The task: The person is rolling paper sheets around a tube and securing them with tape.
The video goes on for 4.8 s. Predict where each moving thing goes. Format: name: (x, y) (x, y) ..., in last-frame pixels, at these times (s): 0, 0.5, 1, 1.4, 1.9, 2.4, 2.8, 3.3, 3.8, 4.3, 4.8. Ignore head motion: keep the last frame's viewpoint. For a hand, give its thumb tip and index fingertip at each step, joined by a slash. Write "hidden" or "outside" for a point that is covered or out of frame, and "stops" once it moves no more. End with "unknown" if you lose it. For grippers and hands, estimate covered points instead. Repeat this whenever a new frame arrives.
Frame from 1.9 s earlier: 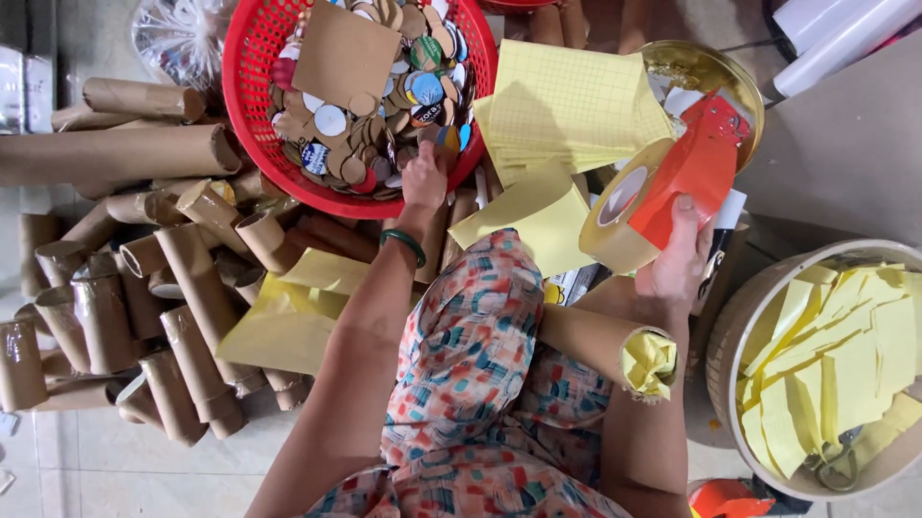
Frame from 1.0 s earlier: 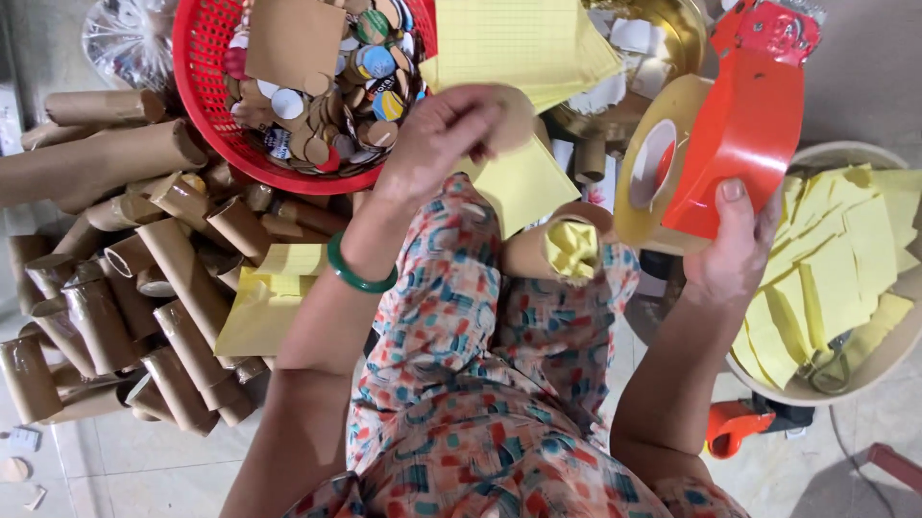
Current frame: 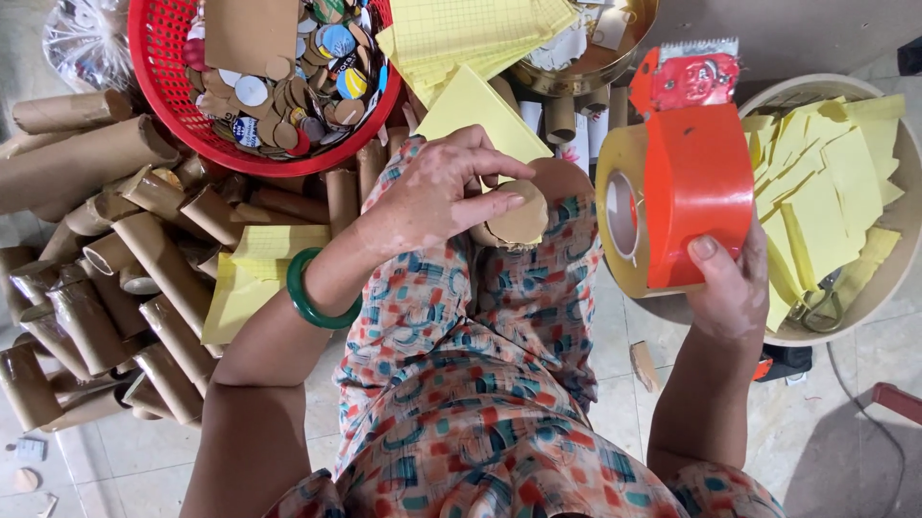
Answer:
orange tape dispenser with tape roll: (684, 184) (672, 201) (674, 228) (660, 238) (685, 257) (692, 291) (626, 262) (633, 238) (664, 249) (627, 243) (694, 278)
round cardboard disc: (516, 211) (513, 216) (504, 203) (504, 203) (504, 203) (504, 203) (504, 203) (506, 181) (487, 199) (466, 213) (466, 213)
cardboard tube stuffed with yellow paper: (503, 226) (503, 226) (503, 226) (503, 226) (503, 226) (503, 226) (490, 212) (499, 194) (482, 208) (461, 227) (461, 227)
left hand: (518, 206)/(525, 179) (521, 207)/(522, 189) (530, 173)/(519, 165) (584, 130)/(596, 139) (554, 129)/(559, 138) (409, 130)/(415, 144) (445, 184)/(457, 170) (542, 208)/(506, 136) (483, 264)/(513, 193) (514, 158)/(534, 150) (377, 140)/(393, 139)
right hand: (703, 244)/(707, 187) (694, 267)/(705, 196) (716, 300)/(706, 226) (699, 323)/(687, 200) (753, 331)/(720, 215) (744, 335)/(693, 251) (652, 299)/(613, 221) (624, 311)/(604, 206) (717, 296)/(677, 199) (696, 306)/(647, 184) (759, 324)/(684, 222)

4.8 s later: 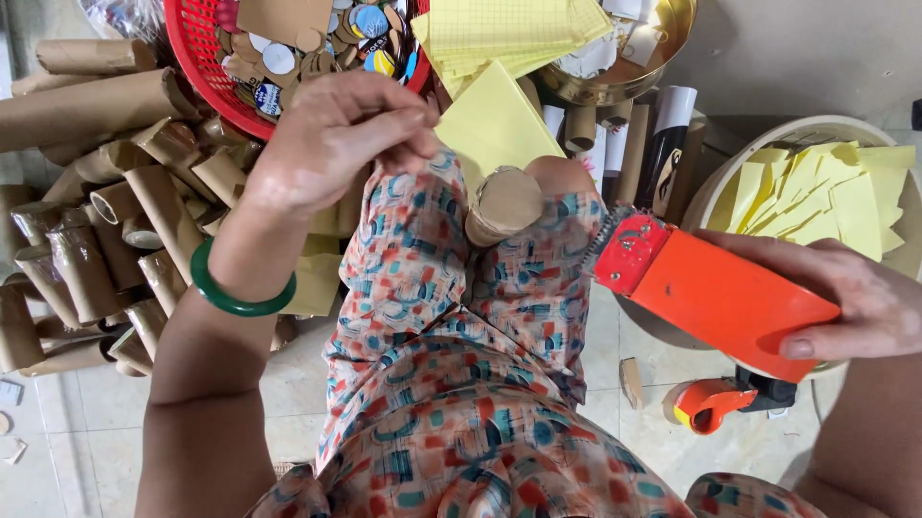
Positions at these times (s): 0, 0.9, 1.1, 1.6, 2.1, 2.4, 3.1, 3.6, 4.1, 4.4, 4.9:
orange tape dispenser with tape roll: (713, 295) (616, 238) (617, 230) (627, 157) (576, 166) (589, 156) (632, 130) (638, 149) (672, 167) (680, 185) (626, 217)
round cardboard disc: (509, 199) (516, 187) (513, 157) (488, 131) (491, 159) (524, 214) (642, 255) hidden hidden hidden hidden
cardboard tube stuffed with yellow paper: (497, 214) (507, 197) (504, 168) (482, 141) (486, 168) (514, 220) (625, 247) outside (143, 10) hidden hidden
left hand: (419, 122)/(433, 123) (535, 171)/(524, 163) (535, 152)/(533, 127) (528, 143)/(501, 108) (527, 183)/(478, 121) (528, 243)/(498, 188) (620, 287)/(625, 189) (579, 300)/(561, 353) (566, 234)/(614, 248) (610, 199)/(635, 195) (576, 216)/(597, 169)
right hand: (775, 347)/(709, 239) (625, 306)/(602, 196) (616, 292)/(604, 177) (615, 226)/(620, 125) (579, 208)/(585, 128) (599, 193)/(611, 117) (634, 182)/(661, 110) (639, 180)/(666, 112) (665, 196)/(705, 134) (668, 194)/(709, 158) (584, 227)/(643, 210)

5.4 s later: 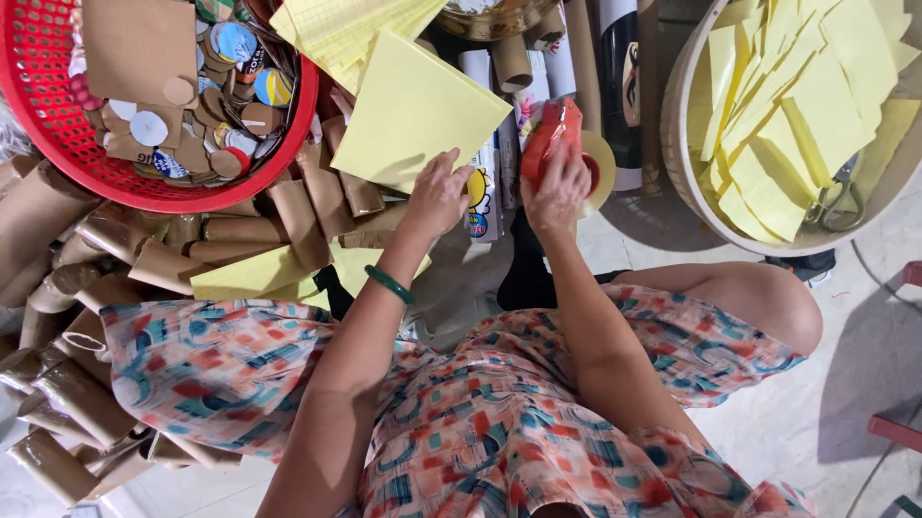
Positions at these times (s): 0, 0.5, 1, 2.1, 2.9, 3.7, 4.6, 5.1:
orange tape dispenser with tape roll: (566, 158) (566, 163) (566, 163) (566, 163) (566, 163) (492, 147) (472, 156) (459, 230)
square yellow paper sheet: (418, 115) (416, 119) (420, 108) (400, 21) stops
rolled sheet with yellow cartoon print: (480, 187) (480, 187) (480, 187) (487, 158) (431, 161) (386, 138) (338, 123) (353, 138)
left hand: (470, 198)/(470, 165) (445, 180)/(433, 148) (395, 138)/(382, 119) (415, 170)/(411, 159) (447, 199)/(427, 183) (419, 168)/(384, 154) (374, 149)/(335, 140) (379, 162)/(351, 146)
right hand: (521, 180)/(562, 135) (468, 161)/(507, 124) (483, 110)/(478, 99) (477, 199)/(506, 151) (472, 186)/(485, 164) (462, 185)/(495, 135) (446, 201)/(473, 137) (439, 269)/(459, 210)

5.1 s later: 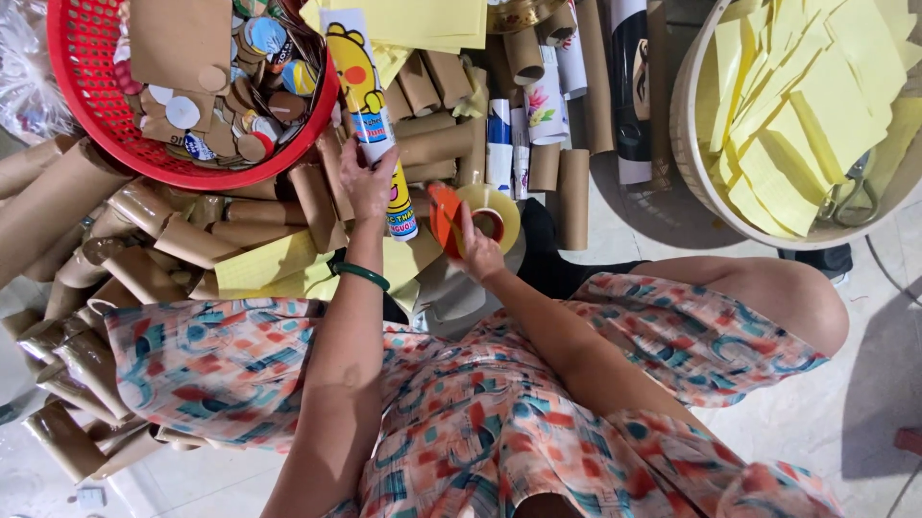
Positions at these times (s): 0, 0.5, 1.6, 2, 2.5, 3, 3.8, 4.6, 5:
orange tape dispenser with tape roll: (471, 220) (465, 223) (463, 242) stops
rolled sheet with yellow cartoon print: (369, 124) (393, 133) (470, 153) (512, 130) (542, 133) stops
black and white rolled sheet: (631, 79) (631, 79) (631, 79) (631, 79) (631, 79) (631, 79) (647, 45) (627, 71) (640, 71)
long brown cardboard tube: (660, 89) (660, 89) (660, 89) (660, 89) (660, 89) (660, 89) (660, 89) (673, 72) (710, 97)
left hand: (394, 148)/(366, 132) (415, 157)/(390, 141) (488, 180)/(466, 165) (528, 166)/(504, 122) (594, 179)/(600, 128) (602, 172)/(600, 127) (585, 146)/(575, 110) (579, 141)/(575, 123) (587, 121)/(585, 109)
right hand: (450, 260)/(472, 200) (444, 258)/(464, 202) (540, 147)/(548, 139) (589, 157)/(609, 156) (624, 186)/(643, 202) (599, 168)/(637, 167) (616, 89)/(668, 76) (604, 100)/(635, 79) (615, 108)/(645, 105)

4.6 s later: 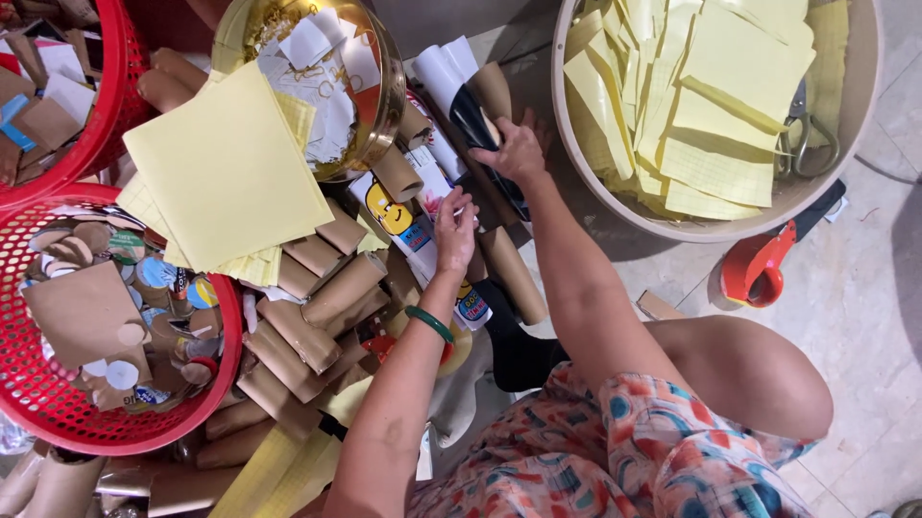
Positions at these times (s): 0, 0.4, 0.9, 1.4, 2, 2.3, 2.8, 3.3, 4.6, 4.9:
rolled sheet with yellow cartoon print: (415, 237) (415, 237) (415, 237) (415, 237) (415, 237) (415, 237) (404, 243) (408, 255) (423, 267) (439, 252)
black and white rolled sheet: (475, 127) (468, 149) (363, 267) (349, 335) (256, 342) (252, 342) (266, 324) (296, 359) stops
long brown cardboard tube: (504, 122) (516, 170) (412, 327) (348, 439) outside outside outside (284, 486) outside outside
left hand: (470, 205)/(460, 189) (457, 197)/(455, 180) (380, 250)/(375, 220) (356, 311)/(364, 282) (305, 331)/(272, 301) (307, 318)/(249, 303) (376, 300)/(336, 276) (416, 294)/(368, 271) (436, 282)/(412, 263) (462, 290)/(417, 260)
right hand: (471, 160)/(492, 123) (469, 182)/(498, 160) (452, 199)/(441, 177) (388, 250)/(370, 234) (321, 314)/(315, 277) (370, 260)/(361, 247) (426, 267)/(429, 231) (432, 273)/(428, 244) (449, 289)/(430, 262) (448, 252)/(434, 237)

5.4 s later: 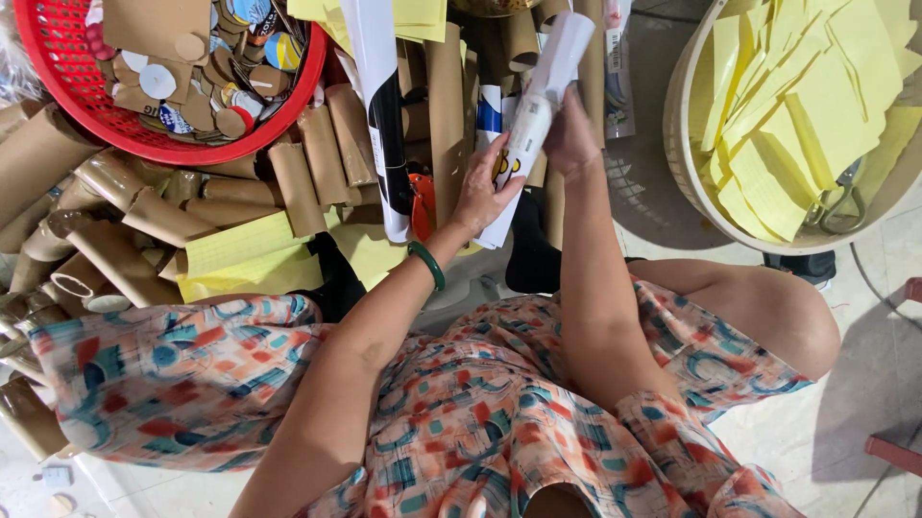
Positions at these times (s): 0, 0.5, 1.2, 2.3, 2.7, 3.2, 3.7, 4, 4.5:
rolled sheet with yellow cartoon print: (533, 127) (487, 113) (493, 134) (495, 169) stops
white label with QR code: (532, 127) (485, 131) (494, 137) (428, 68) (424, 68) (437, 67) (468, 118) (467, 126) (461, 123)
left hand: (523, 182)/(505, 132) (500, 191)/(493, 149) (498, 187)/(500, 167) (435, 65)/(432, 57) (433, 63)/(430, 55) (442, 72)/(393, 43) (464, 93)/(466, 91) (456, 89)/(458, 91) (457, 96)/(457, 85)
right hand: (576, 85)/(542, 83) (498, 131)/(498, 125) (503, 147)/(513, 139) (482, 98)/(475, 101) (468, 106)/(466, 108) (471, 99)/(471, 100) (471, 96)/(469, 98) stops

